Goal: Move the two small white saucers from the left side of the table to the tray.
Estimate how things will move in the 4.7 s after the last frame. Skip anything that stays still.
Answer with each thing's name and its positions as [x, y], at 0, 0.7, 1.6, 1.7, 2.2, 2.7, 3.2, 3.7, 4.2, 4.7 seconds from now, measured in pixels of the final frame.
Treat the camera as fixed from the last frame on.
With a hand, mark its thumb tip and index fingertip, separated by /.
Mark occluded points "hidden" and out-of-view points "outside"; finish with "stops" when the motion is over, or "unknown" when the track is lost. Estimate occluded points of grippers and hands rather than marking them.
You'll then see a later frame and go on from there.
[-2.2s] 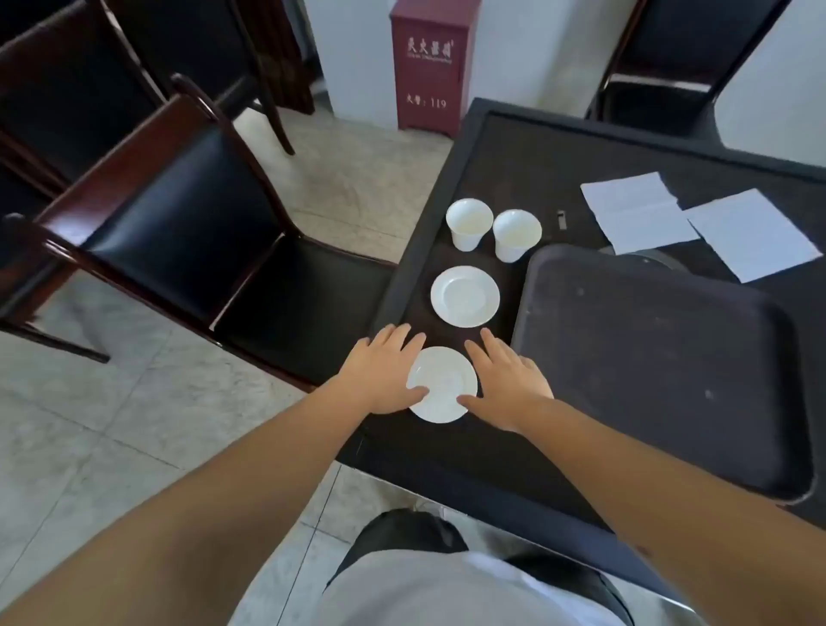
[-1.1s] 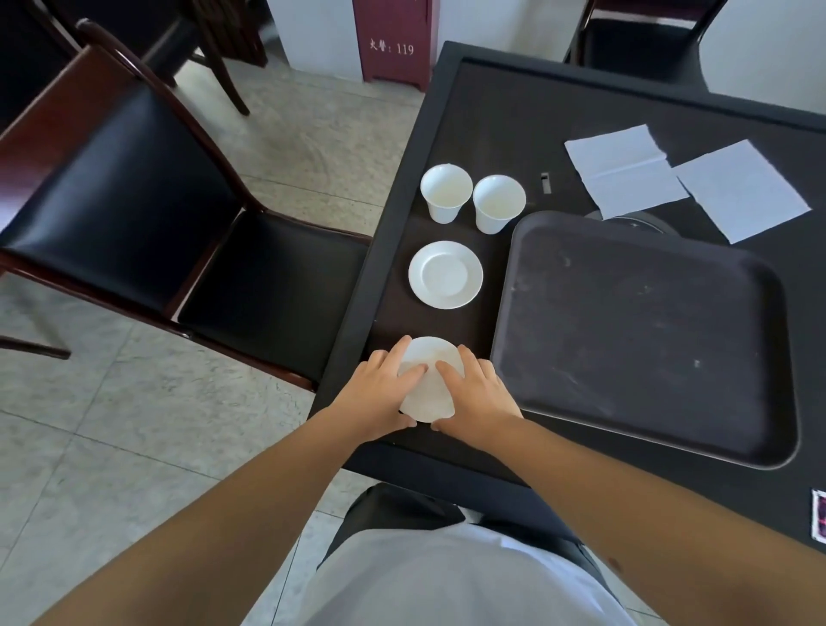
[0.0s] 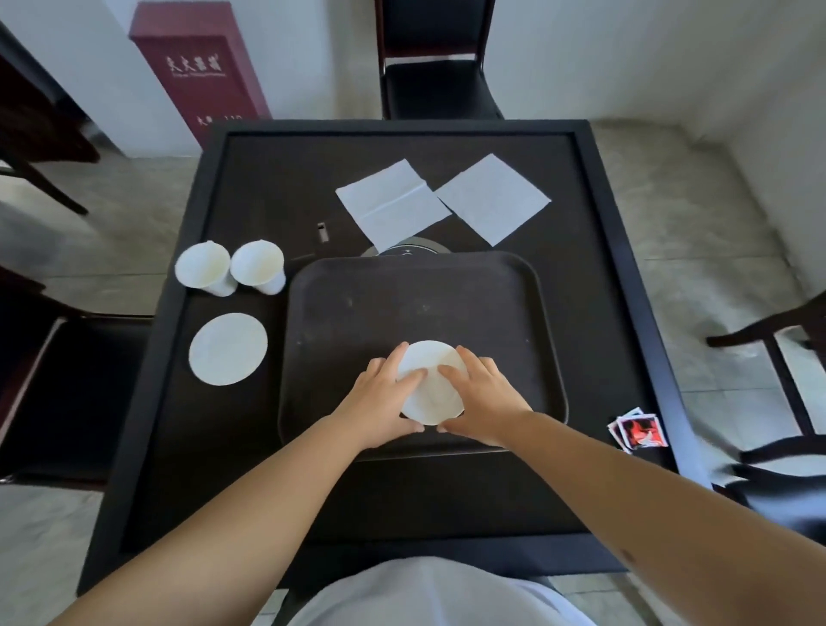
small white saucer: [431, 382] [469, 325] stops
left hand: [422, 422]/[423, 370] [460, 357]/[461, 314] [460, 353]/[461, 310] [459, 356]/[460, 309] [443, 389]/[434, 335] [374, 419]/[362, 361] [254, 439]/[234, 386] [217, 402]/[206, 360] [223, 382]/[221, 334] [223, 387]/[222, 336]
right hand: [438, 423]/[439, 364] [478, 360]/[475, 312] [475, 356]/[475, 307] [475, 358]/[476, 306] [479, 401]/[483, 347] [429, 415]/[430, 365] [312, 427]/[304, 374] [246, 403]/[246, 356] [232, 381]/[237, 331] [235, 386]/[238, 336]

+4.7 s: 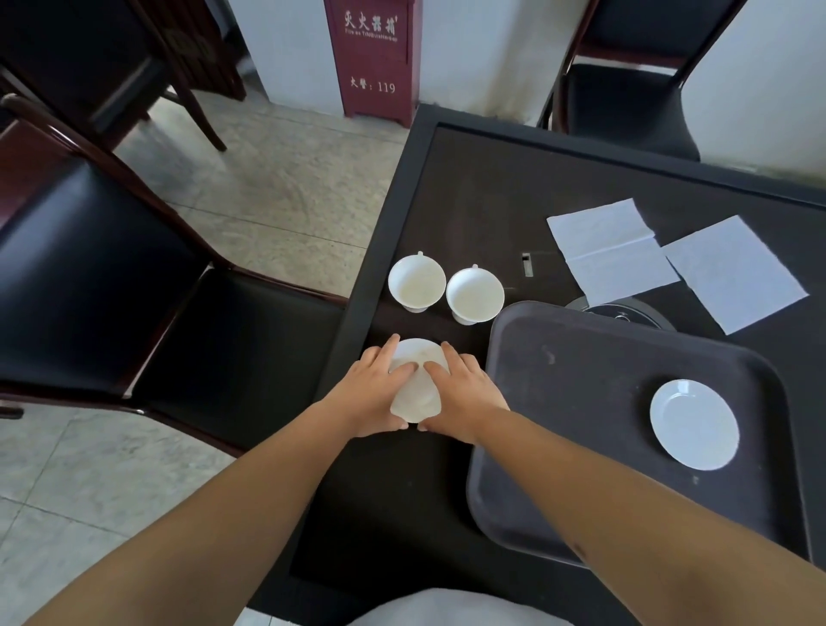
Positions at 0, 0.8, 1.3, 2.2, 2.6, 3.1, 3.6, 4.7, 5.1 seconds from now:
small white saucer: [418, 379] [490, 419] [587, 435] [577, 399] [575, 397] [577, 386] stops
left hand: [406, 420]/[412, 362] [478, 467]/[486, 400] [571, 479]/[579, 414] [565, 439]/[571, 381] [562, 436]/[570, 380] [583, 439]/[598, 417] [578, 427]/[596, 409] [589, 440]/[580, 390] [524, 436]/[506, 379]
right hand: [419, 422]/[426, 365] [489, 471]/[498, 396] [586, 484]/[596, 414] [576, 441]/[582, 385] [572, 439]/[584, 381] [658, 452]/[665, 418] [682, 468]/[663, 417] [640, 452]/[660, 407] [568, 445]/[580, 389]

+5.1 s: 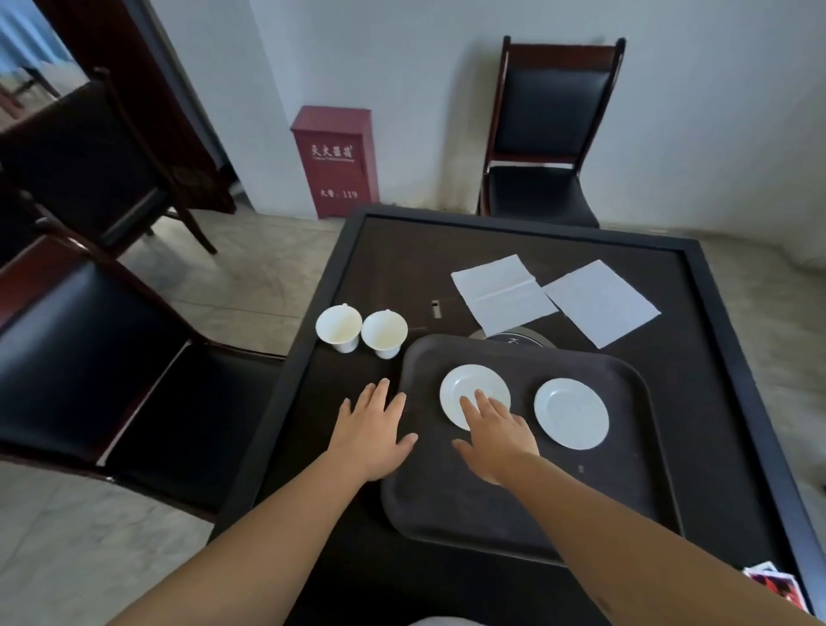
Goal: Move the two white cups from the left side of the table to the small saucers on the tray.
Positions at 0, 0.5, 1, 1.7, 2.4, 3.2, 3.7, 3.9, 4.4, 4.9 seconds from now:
white cup with handle: [385, 333] [385, 333] [385, 333] [384, 333] [453, 395] [593, 417] [588, 405] stops
left hand: [412, 430]/[401, 388] [362, 397]/[360, 360] [373, 350]/[374, 310] [378, 351]/[378, 327] [442, 422]/[444, 381] [584, 446]/[577, 383] [579, 428]/[575, 377] [579, 428]/[575, 377] [576, 430]/[574, 378] [550, 428]/[537, 381]
right hand: [454, 437]/[463, 392] [389, 404]/[395, 366] [384, 362]/[396, 316] [382, 356]/[386, 316] [445, 429]/[459, 370] [593, 453]/[597, 393] [594, 433]/[594, 383] [593, 433]/[597, 382] [587, 435]/[597, 381] [592, 425]/[612, 384]

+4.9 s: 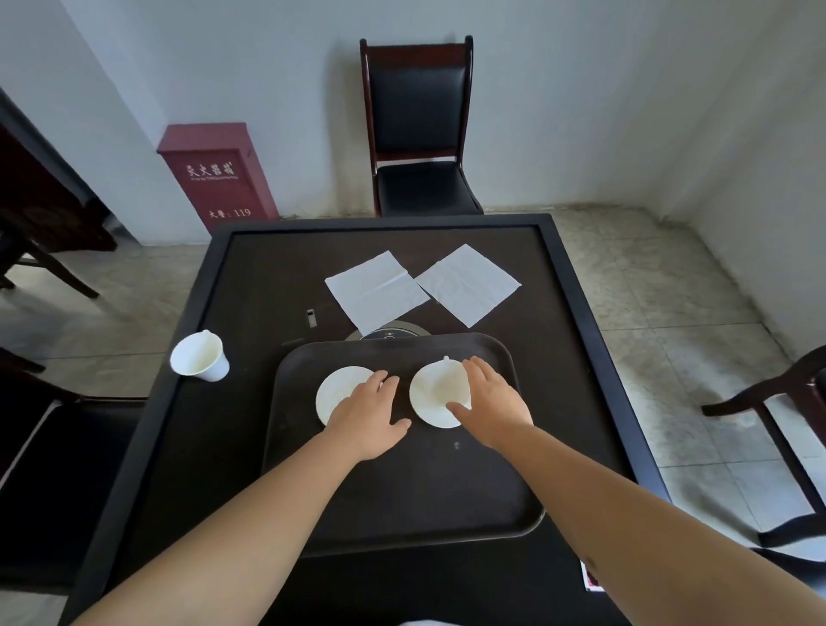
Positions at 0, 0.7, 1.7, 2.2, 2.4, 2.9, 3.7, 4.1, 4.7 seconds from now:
white cup with handle: [199, 356] [199, 356] [202, 356] [209, 358] [233, 359] [319, 373] [344, 392] stops
left hand: [409, 415]/[396, 371] [217, 435]/[203, 399] [190, 380]/[184, 337] [198, 380]/[197, 339] [223, 382]/[221, 336] [309, 401]/[307, 349] [333, 416]/[327, 368] [337, 412]/[326, 364] [330, 421]/[315, 365]
right hand: [448, 403]/[464, 360] [261, 436]/[272, 388] [189, 378]/[201, 343] [199, 380]/[206, 347] [220, 382]/[229, 347] [309, 403]/[324, 353] [350, 417]/[357, 366] [351, 414]/[359, 361] [368, 412]/[376, 358]

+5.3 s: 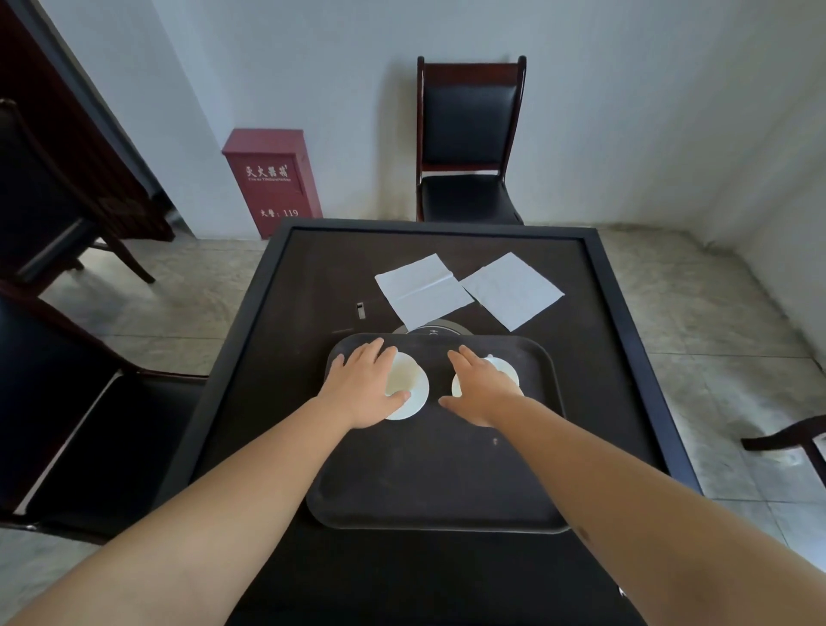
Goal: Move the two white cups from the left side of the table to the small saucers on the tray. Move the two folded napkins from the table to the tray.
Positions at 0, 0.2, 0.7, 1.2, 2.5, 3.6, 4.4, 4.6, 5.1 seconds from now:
white paper napkin: [423, 292] [423, 292] [423, 292] [423, 292] [412, 306] [416, 306] [416, 301] [416, 310] [412, 327]
left hand: [406, 390]/[393, 346] [428, 377]/[413, 337] [426, 339]/[412, 315] [425, 321]/[418, 308] [406, 319]/[400, 315] [394, 316]/[384, 295] [389, 308]/[393, 310] [389, 306]/[395, 303] [378, 304]/[384, 300]
right hand: [442, 397]/[452, 349] [456, 382]/[466, 338] [455, 347]/[460, 319] [450, 322]/[451, 307] [444, 318]/[443, 322] [441, 314]/[441, 296] [431, 320]/[437, 303] [440, 310]/[438, 308] [442, 313]/[441, 312]

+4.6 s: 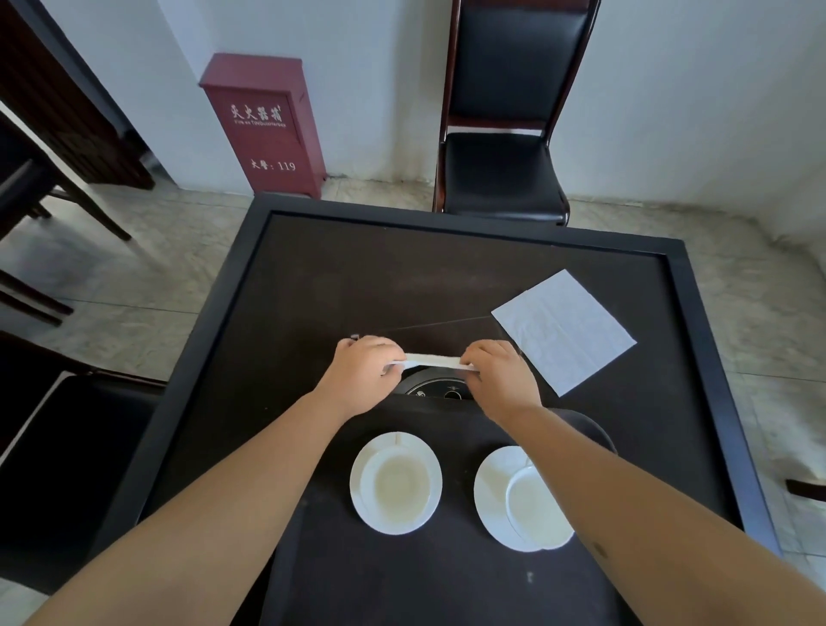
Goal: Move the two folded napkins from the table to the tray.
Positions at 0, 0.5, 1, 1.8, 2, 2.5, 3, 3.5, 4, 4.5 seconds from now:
white paper napkin: [431, 361] [426, 452] [399, 616] [393, 620] [397, 617] [395, 612] stops
left hand: [393, 361]/[402, 356] [371, 426]/[381, 420] [333, 616]/[348, 595] [331, 614]/[334, 598] [329, 608]/[334, 597] [325, 602]/[329, 579] [335, 620]/[333, 565] outside/[356, 618] outside/[353, 616] [463, 598]/[461, 515]
right hand: [465, 368]/[462, 361] [479, 446]/[478, 443] [469, 620]/[461, 606] [457, 618]/outside [458, 615]/outside outside/[466, 615] outside/[478, 607] outside/[440, 625] outside/[445, 621] [503, 585]/[506, 533]

